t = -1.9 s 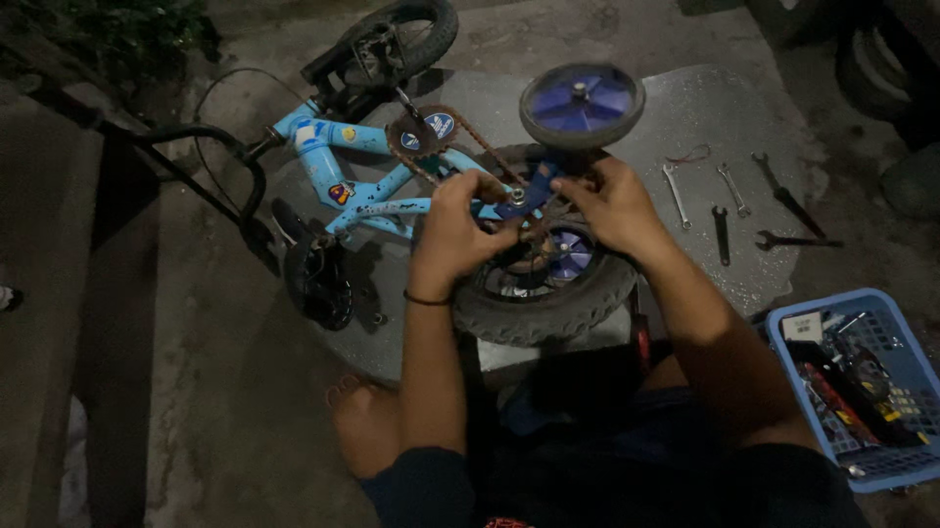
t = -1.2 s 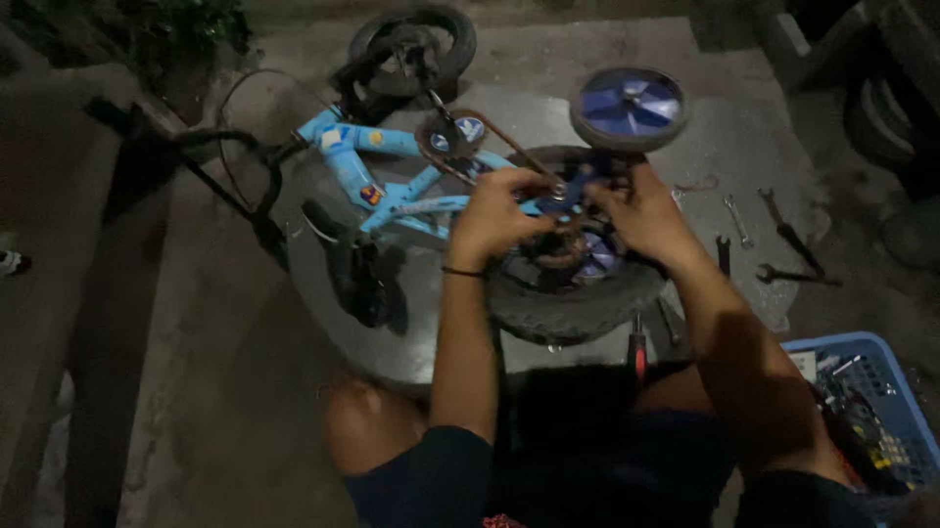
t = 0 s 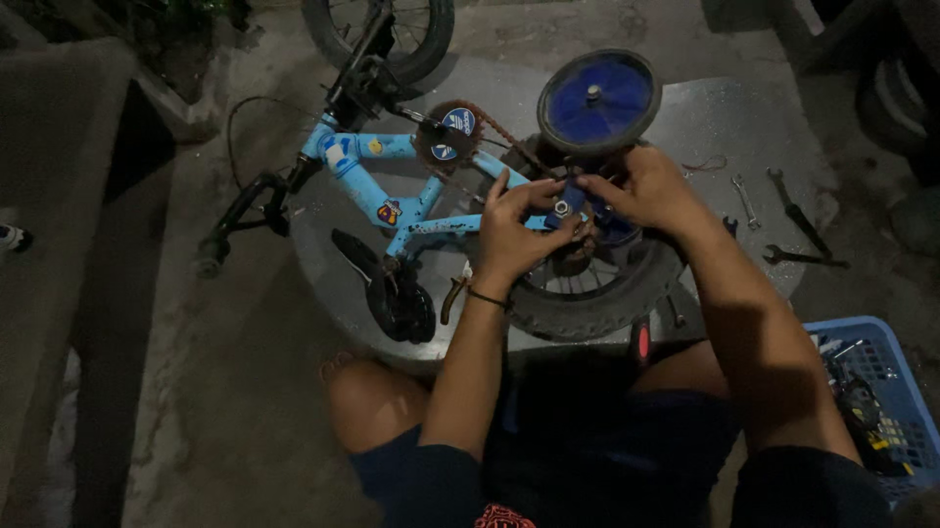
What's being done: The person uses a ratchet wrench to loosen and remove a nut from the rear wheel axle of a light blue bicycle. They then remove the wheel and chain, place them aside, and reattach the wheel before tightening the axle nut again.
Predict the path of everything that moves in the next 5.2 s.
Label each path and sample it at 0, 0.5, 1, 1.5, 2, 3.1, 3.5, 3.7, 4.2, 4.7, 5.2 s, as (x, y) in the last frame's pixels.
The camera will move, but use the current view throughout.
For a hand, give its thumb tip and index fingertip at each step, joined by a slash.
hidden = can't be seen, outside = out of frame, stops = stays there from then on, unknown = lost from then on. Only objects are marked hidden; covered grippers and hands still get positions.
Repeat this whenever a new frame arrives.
ratchet wrench with red and black handle: (642, 340) (642, 340) (642, 340) (649, 330) (654, 324) (638, 258) (650, 223) (656, 213) (661, 227) (643, 237) (651, 230)
left hand: (576, 218)/(559, 195) (570, 236)/(561, 208) (567, 241)/(556, 214) (569, 246)/(556, 224) (555, 243)/(538, 233) (566, 244)/(536, 229) (566, 248)/(540, 232) (564, 243)/(540, 231) (559, 239)/(542, 216) stops
right hand: (584, 184)/(593, 163) (590, 206)/(591, 175) (562, 243)/(562, 203) (567, 242)/(576, 221) (648, 303)/(667, 282) (632, 251)/(590, 226) (634, 224)/(591, 206) (645, 209)/(595, 198) (642, 227)/(590, 204) (568, 227)/(601, 220) (576, 221)/(600, 213)

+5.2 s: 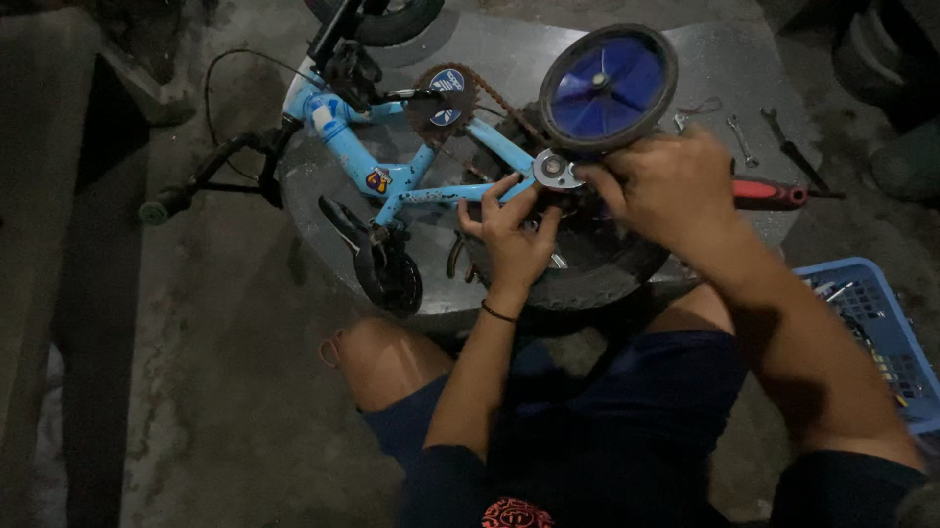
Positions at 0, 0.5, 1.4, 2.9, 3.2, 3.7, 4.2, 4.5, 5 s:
ratchet wrench with red and black handle: (670, 183) (600, 266) (666, 139) (650, 207) (568, 274) (656, 211) (660, 165) (577, 271) (661, 205)
right hand: (585, 179)/(611, 170) (612, 339)/(609, 247) (736, 157)/(693, 122) (682, 253)/(681, 202) (561, 337)/(569, 275) (685, 256)/(660, 218) (714, 190)/(688, 153) (577, 327)/(585, 267) (712, 260)/(692, 208)

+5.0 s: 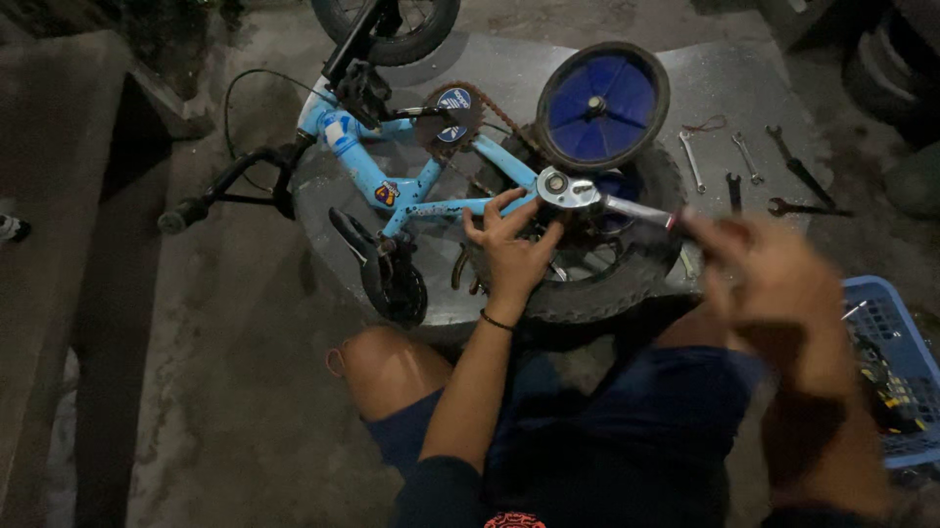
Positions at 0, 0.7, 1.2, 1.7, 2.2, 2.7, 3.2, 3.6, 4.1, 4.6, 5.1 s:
ratchet wrench with red and black handle: (661, 219) (658, 212) (516, 282) (537, 283) (661, 163) (637, 242) (497, 271) (580, 282) (651, 127) (602, 272) (498, 273)
right hand: (713, 272)/(691, 222) (692, 242)/(706, 209) (481, 356)/(477, 341) (511, 367)/(513, 358) (755, 137)/(750, 118) (706, 278)/(711, 270) (455, 318)/(451, 309) (577, 347)/(580, 342) (724, 83)/(708, 71) (603, 311)/(637, 306) (452, 327)/(474, 328)

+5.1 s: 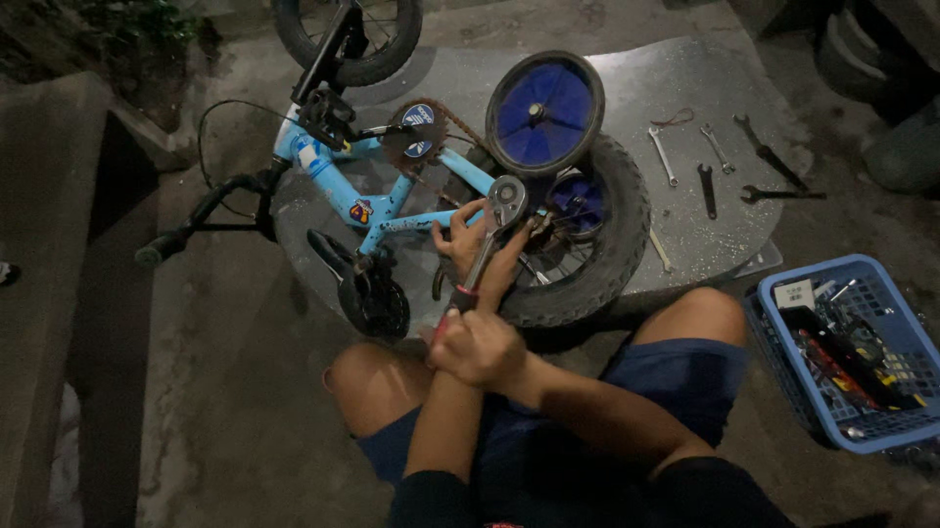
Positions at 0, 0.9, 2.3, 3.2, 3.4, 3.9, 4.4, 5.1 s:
ratchet wrench with red and black handle: (472, 279) (613, 143) (623, 154) (503, 282) (482, 279) (627, 206) (625, 155) (478, 281)
right hand: (430, 335)/(450, 334) (690, 105)/(693, 90) (696, 117)/(709, 104) (494, 351)/(504, 347) (446, 331)/(470, 332) (688, 224)/(693, 202) (696, 134)/(698, 121) (429, 341)/(449, 345)

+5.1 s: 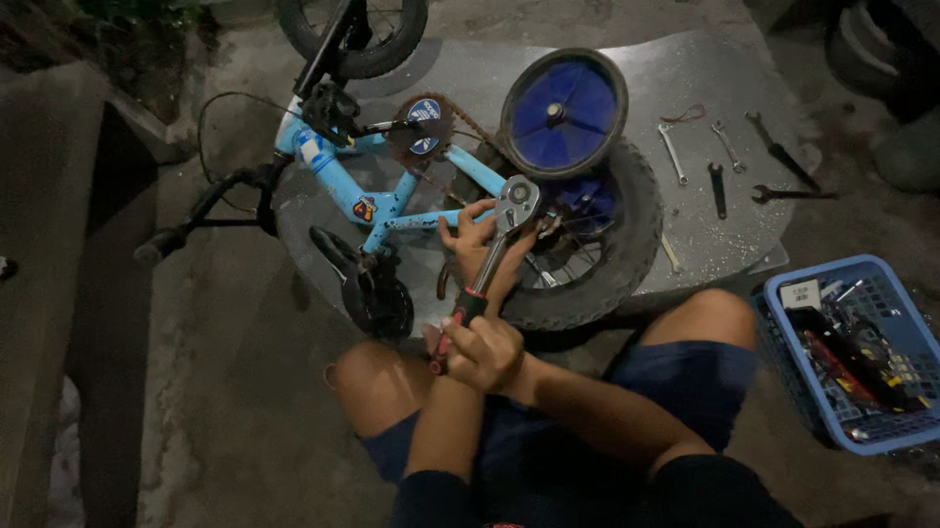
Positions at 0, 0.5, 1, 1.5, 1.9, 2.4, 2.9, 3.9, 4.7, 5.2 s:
ratchet wrench with red and black handle: (482, 282) (625, 235) (632, 145) (533, 291) (486, 282) (637, 194) (638, 202) (549, 290) (640, 169) (540, 286)
right hand: (432, 342)/(452, 347) (683, 250)/(695, 252) (702, 109)/(717, 89) (518, 366)/(527, 363) (450, 350)/(451, 340) (721, 201)/(721, 182) (710, 222)/(708, 213) (539, 372)/(539, 369) (723, 148)/(742, 131) (541, 362)/(551, 365)

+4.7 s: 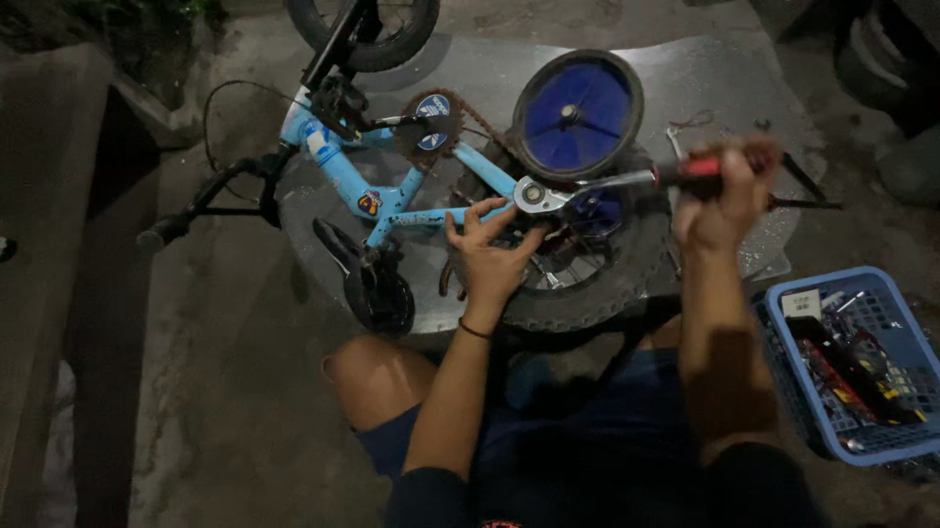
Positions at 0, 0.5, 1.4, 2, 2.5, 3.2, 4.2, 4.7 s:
ratchet wrench with red and black handle: (646, 176) (542, 290) (648, 165) (644, 152) (648, 159) (636, 145) (639, 146) (652, 195)
left hand: (544, 233)/(524, 209) (538, 233)/(520, 213) (544, 222)/(522, 197) (552, 216)/(528, 193) (552, 222)/(528, 201) (550, 220)/(525, 198) (556, 241)/(547, 215) (555, 230)/(548, 221)
right hand: (731, 159)/(751, 142) (541, 367)/(550, 370) (738, 151)/(748, 134) (735, 133)/(730, 128) (741, 124)/(729, 126) (734, 103)/(730, 94) (734, 104)/(734, 93) (739, 201)/(745, 196)

